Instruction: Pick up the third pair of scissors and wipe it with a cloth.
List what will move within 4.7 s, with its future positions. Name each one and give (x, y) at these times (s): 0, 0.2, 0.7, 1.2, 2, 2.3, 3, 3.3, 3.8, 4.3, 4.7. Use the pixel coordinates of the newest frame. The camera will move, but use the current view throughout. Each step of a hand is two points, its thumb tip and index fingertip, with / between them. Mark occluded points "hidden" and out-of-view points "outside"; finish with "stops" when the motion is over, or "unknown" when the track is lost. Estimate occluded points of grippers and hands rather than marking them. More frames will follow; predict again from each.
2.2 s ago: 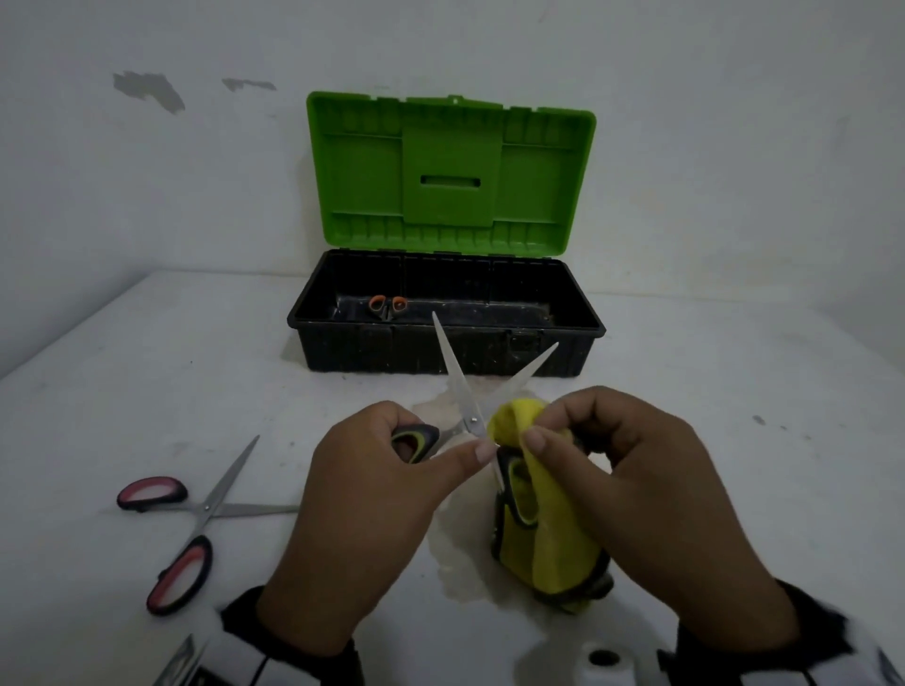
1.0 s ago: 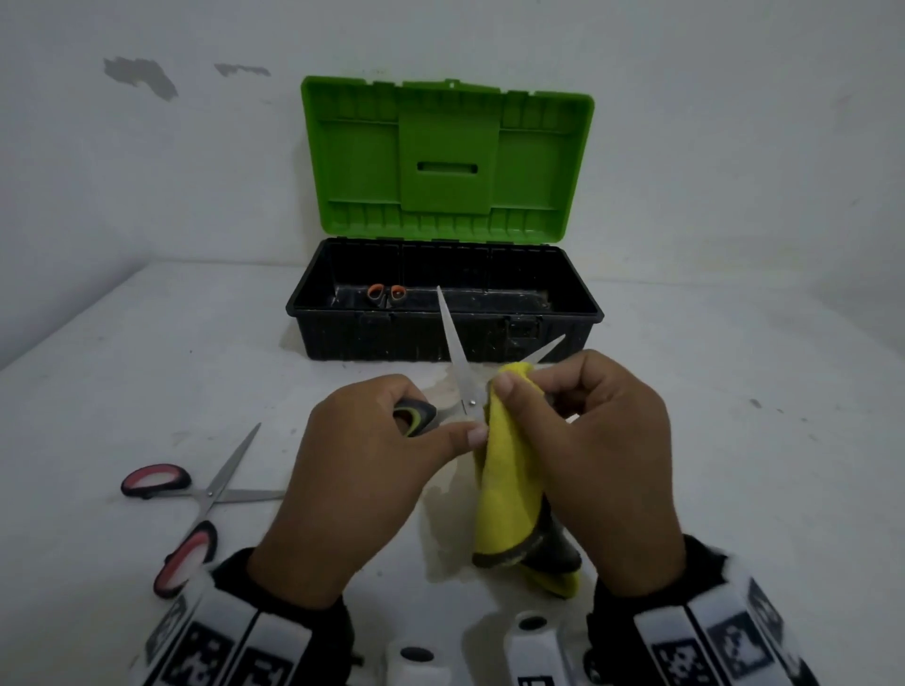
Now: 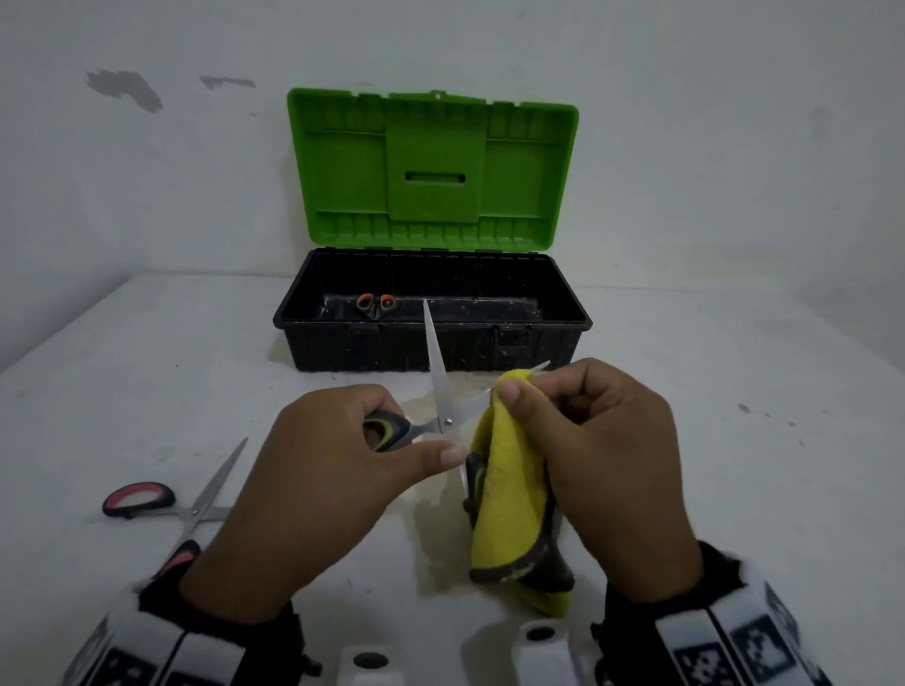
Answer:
black and green handled scissors: (448, 421) (453, 421) (434, 409) (452, 419) (461, 430) (456, 430) (443, 428) (450, 421) (445, 438) (436, 432) (446, 424)
yellow and gray cloth: (515, 495) (529, 486) (558, 468) (519, 521) (542, 524) (546, 517) (563, 497) (528, 536) (560, 506) (576, 498) (533, 518)
left hand: (474, 447)/(398, 457) (477, 445)/(404, 460) (458, 427)/(385, 454) (478, 437)/(414, 450) (487, 450)/(411, 463) (485, 450)/(408, 464) (467, 449)/(392, 464) (474, 441)/(398, 457) (465, 458)/(386, 474) (452, 446)/(378, 471) (471, 434)/(393, 455)
right hand: (510, 381)/(523, 395) (530, 367)/(541, 383) (607, 344)/(607, 358) (473, 434)/(465, 407) (509, 411)/(494, 392) (525, 398)/(517, 380) (560, 375)/(552, 357) (493, 415)/(480, 400) (542, 396)/(538, 381) (575, 381)/(566, 363) (500, 415)/(483, 399)

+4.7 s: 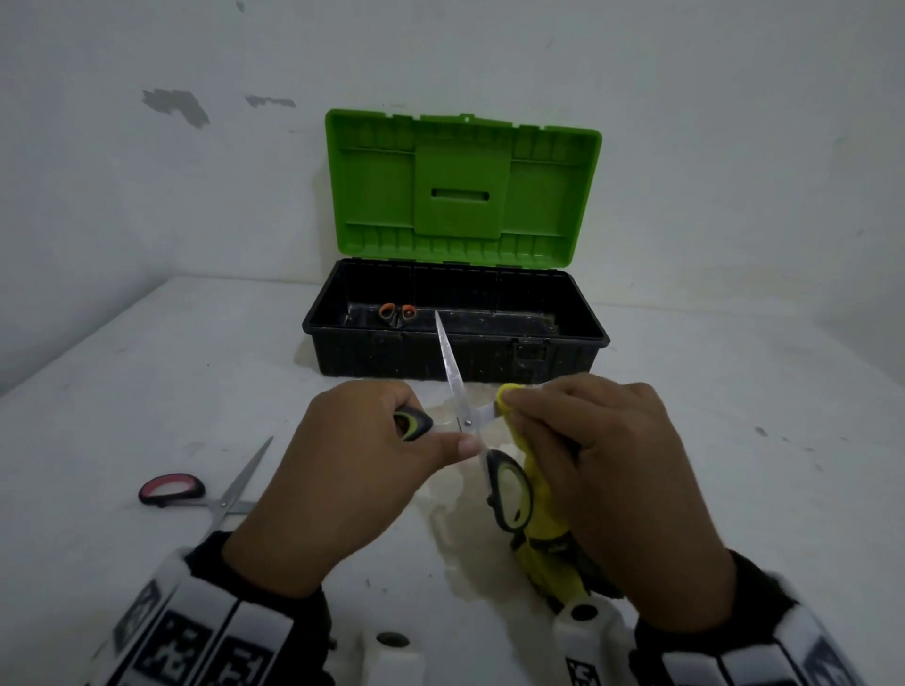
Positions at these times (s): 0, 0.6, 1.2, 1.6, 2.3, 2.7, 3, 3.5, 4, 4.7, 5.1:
black and green handled scissors: (468, 421) (454, 416) (488, 428) (486, 450) (485, 416) (473, 414) (477, 395) (473, 361) (474, 381) (457, 398) (478, 409)
yellow and gray cloth: (547, 516) (578, 518) (635, 479) (572, 507) (547, 491) (538, 494) (540, 487) (537, 436) (565, 425) (567, 465) (546, 504)
left hand: (491, 432)/(417, 449) (451, 425)/(407, 424) (429, 386)/(451, 410) (413, 378)/(455, 416) (424, 341)/(461, 368) (429, 328)/(459, 362) (432, 311)/(458, 352) (427, 277)/(452, 321) (427, 297)/(444, 341) (411, 315)/(432, 358) (432, 319)/(447, 368)
right hand: (519, 416)/(502, 401) (562, 433)/(553, 424) (628, 373)/(618, 359) (511, 442)/(496, 434) (513, 401)/(496, 387) (504, 411)/(484, 397) (508, 382)/(496, 371) (528, 335)/(519, 316) (558, 318)/(553, 300) (538, 382)/(554, 345) (500, 391)/(531, 409)

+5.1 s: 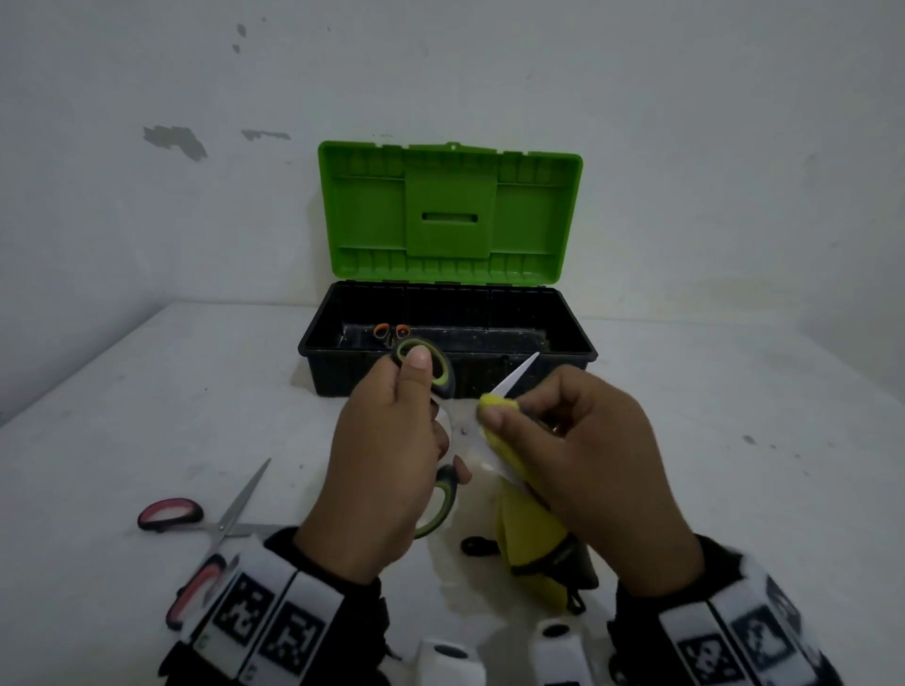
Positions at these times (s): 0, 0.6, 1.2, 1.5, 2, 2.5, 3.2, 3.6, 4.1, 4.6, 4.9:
black and green handled scissors: (467, 430) (463, 433) (453, 434) (447, 435) (457, 426) (456, 435) (463, 432) (455, 433) (442, 435) (447, 442) (463, 445)
yellow and gray cloth: (534, 521) (539, 487) (544, 477) (562, 469) (512, 497) (509, 501) (531, 482) (544, 481) (501, 531) (526, 552) (523, 514)
left hand: (421, 344)/(436, 392) (419, 350)/(439, 394) (419, 352)/(435, 393) (413, 350)/(431, 397) (436, 341)/(447, 389) (430, 351)/(441, 402) (457, 353)/(462, 391) (424, 351)/(445, 388) (421, 353)/(448, 392) (427, 358)/(452, 393) (433, 362)/(457, 398)
right hand: (488, 411)/(518, 428) (512, 376)/(540, 404) (519, 368)/(543, 396) (541, 368)/(563, 384) (467, 409)/(492, 426) (477, 401)/(501, 422) (517, 372)/(538, 403) (512, 382)/(521, 392) (451, 459)/(449, 449) (446, 452)/(446, 449) (472, 423)/(464, 430)

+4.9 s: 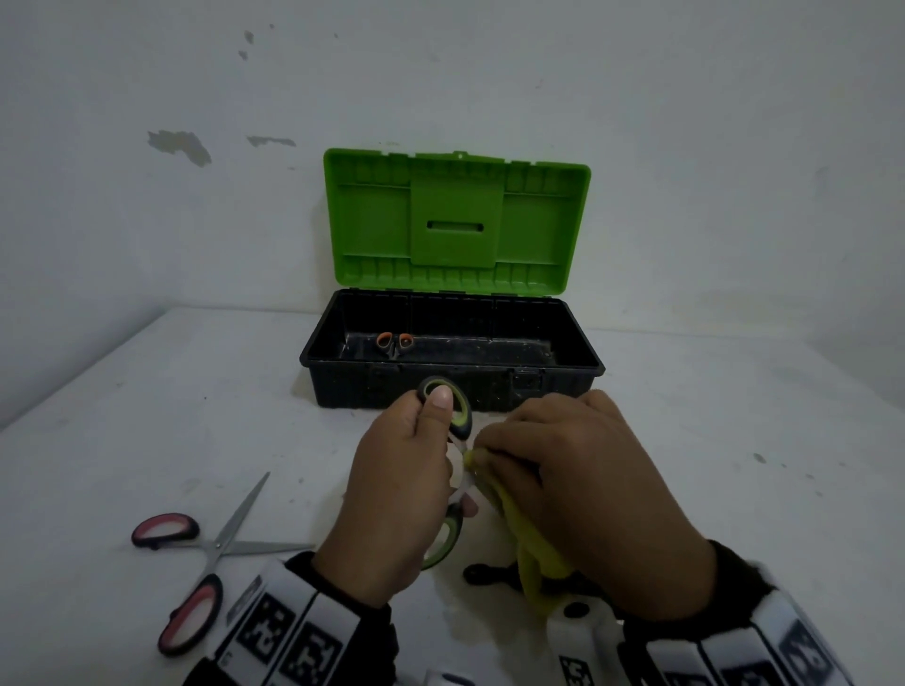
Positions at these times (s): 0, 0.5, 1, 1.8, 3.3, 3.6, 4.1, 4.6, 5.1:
black and green handled scissors: (471, 472) (474, 487) (486, 482) (479, 478) (481, 456) (471, 464) (480, 423) (462, 405) (465, 372)
yellow and gray cloth: (534, 549) (533, 561) (551, 532) (579, 506) (533, 576) (534, 577) (554, 544) (560, 515) (548, 491)
left hand: (441, 385)/(465, 422) (448, 401)/(474, 441) (446, 402)/(469, 445) (442, 396)/(464, 433) (469, 414)/(471, 429) (451, 402)/(455, 419) (494, 467)/(438, 400) (469, 405)/(413, 378) (443, 376)/(418, 354)
right hand: (482, 452)/(472, 456) (474, 471)/(470, 479) (504, 433)/(529, 445) (561, 390)/(582, 413) (482, 455)/(465, 473) (472, 489)/(466, 480) (504, 454)/(501, 438) (514, 411)/(512, 404) (493, 395)/(495, 404)

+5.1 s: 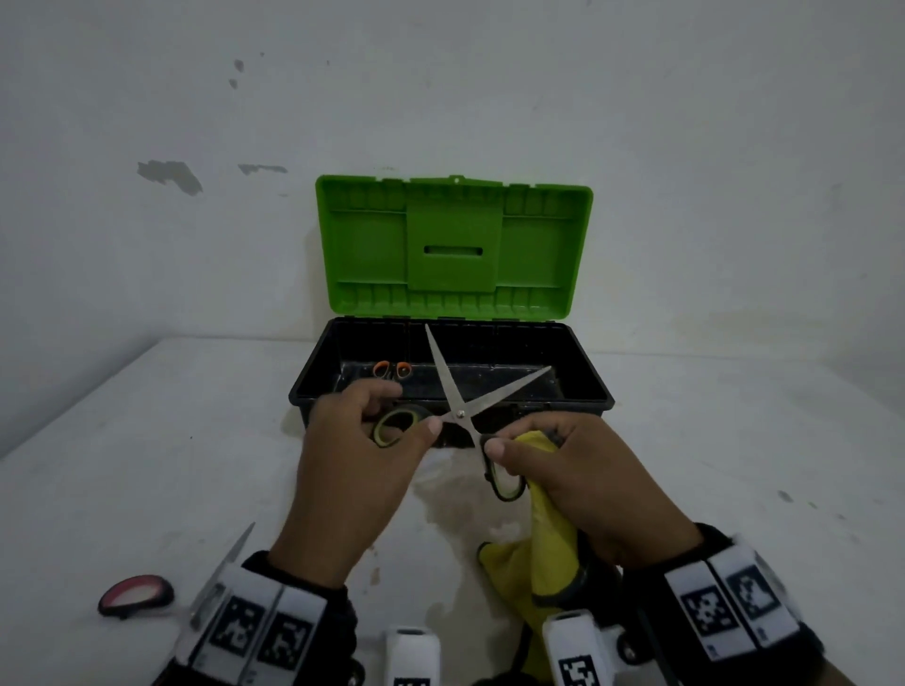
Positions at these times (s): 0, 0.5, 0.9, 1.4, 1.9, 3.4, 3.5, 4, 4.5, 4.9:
black and green handled scissors: (460, 414) (445, 362) (428, 376) (449, 382) (447, 386) (436, 385) (434, 382) (441, 417) (424, 435) (443, 453)
yellow and gray cloth: (552, 552) (514, 504) (530, 468) (478, 467) (514, 474) (498, 464) (524, 461) (494, 513) (557, 538) (508, 554)
left hand: (435, 418)/(409, 394) (396, 342)/(435, 357) (368, 354)/(412, 363) (396, 357)/(426, 363) (389, 355)/(428, 373) (368, 366)/(401, 371) (368, 364)/(409, 370) (364, 396)/(394, 392) (337, 421)/(382, 409) (358, 434)/(399, 426)
right hand: (490, 441)/(492, 450) (469, 399)/(463, 410) (504, 377)/(493, 375) (465, 389)/(457, 373) (492, 390)/(481, 383) (508, 376)/(518, 392) (524, 370)/(533, 387) (489, 412)/(500, 430) (564, 415)/(569, 433) (511, 444)/(521, 475)

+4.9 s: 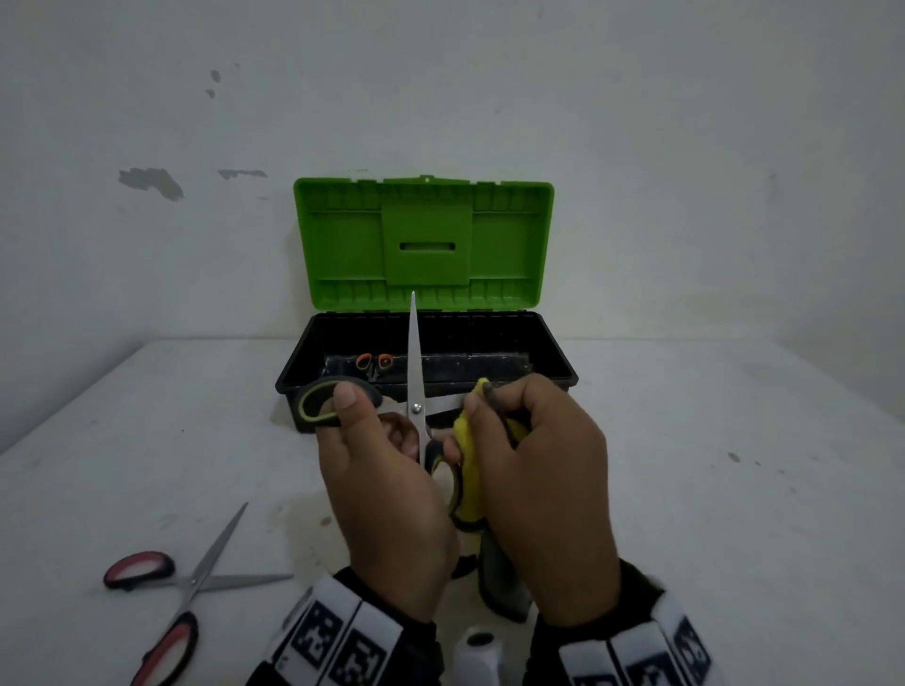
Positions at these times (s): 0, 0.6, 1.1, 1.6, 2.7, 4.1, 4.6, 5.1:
black and green handled scissors: (416, 409) (409, 399) (423, 406) (423, 413) (413, 420) (432, 433) (431, 440) (439, 428)
yellow and gray cloth: (474, 488) (527, 471) (507, 507) (488, 510) (560, 491) (508, 506) (537, 485) (503, 495)
left hand: (339, 390)/(377, 390) (341, 375)/(384, 375) (364, 364)/(378, 364) (372, 355)/(398, 356) (377, 355)/(388, 397) (403, 364)/(413, 408) (401, 371)/(414, 419) (425, 368)/(442, 403)
right hand: (474, 397)/(484, 422) (526, 369)/(529, 387) (469, 431)/(458, 423) (457, 427)/(444, 414) (532, 399)/(524, 390) (473, 416)/(467, 403) (518, 374)/(510, 362) (478, 398)/(460, 382)

